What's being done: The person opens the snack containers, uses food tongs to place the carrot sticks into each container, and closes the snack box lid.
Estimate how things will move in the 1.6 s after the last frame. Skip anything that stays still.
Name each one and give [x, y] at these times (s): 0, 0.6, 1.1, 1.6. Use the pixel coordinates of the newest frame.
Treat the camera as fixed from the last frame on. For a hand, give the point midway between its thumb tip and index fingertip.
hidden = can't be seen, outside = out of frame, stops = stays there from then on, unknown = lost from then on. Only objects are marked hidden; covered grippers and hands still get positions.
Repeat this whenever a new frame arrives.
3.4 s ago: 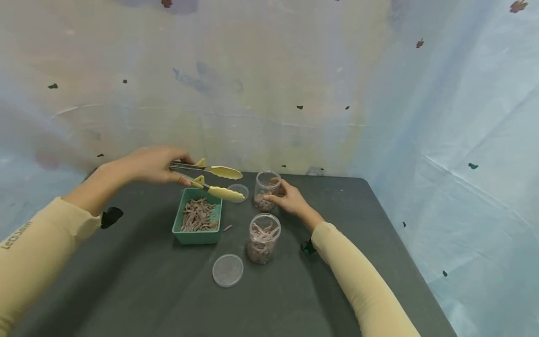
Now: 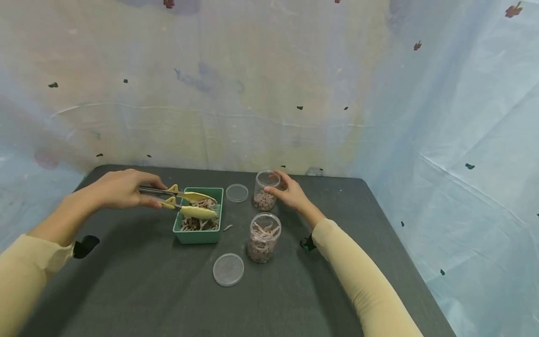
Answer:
yellow-tipped food tongs: [175, 198] [172, 192] [171, 189] [175, 180]
bunch of carrot sticks: [205, 206] [202, 199] [203, 195] [209, 185]
left hand: [161, 200] [157, 194] [158, 190] [160, 181]

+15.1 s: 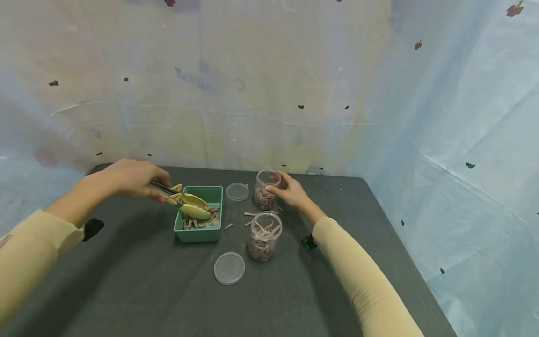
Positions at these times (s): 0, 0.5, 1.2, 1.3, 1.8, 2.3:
yellow-tipped food tongs: [177, 197] [171, 191] [168, 190] [168, 189] [169, 186] [182, 174]
bunch of carrot sticks: [202, 209] [205, 199] [204, 195] [204, 193] [207, 188] [219, 176]
left hand: [163, 198] [158, 194] [152, 194] [152, 193] [154, 189] [169, 176]

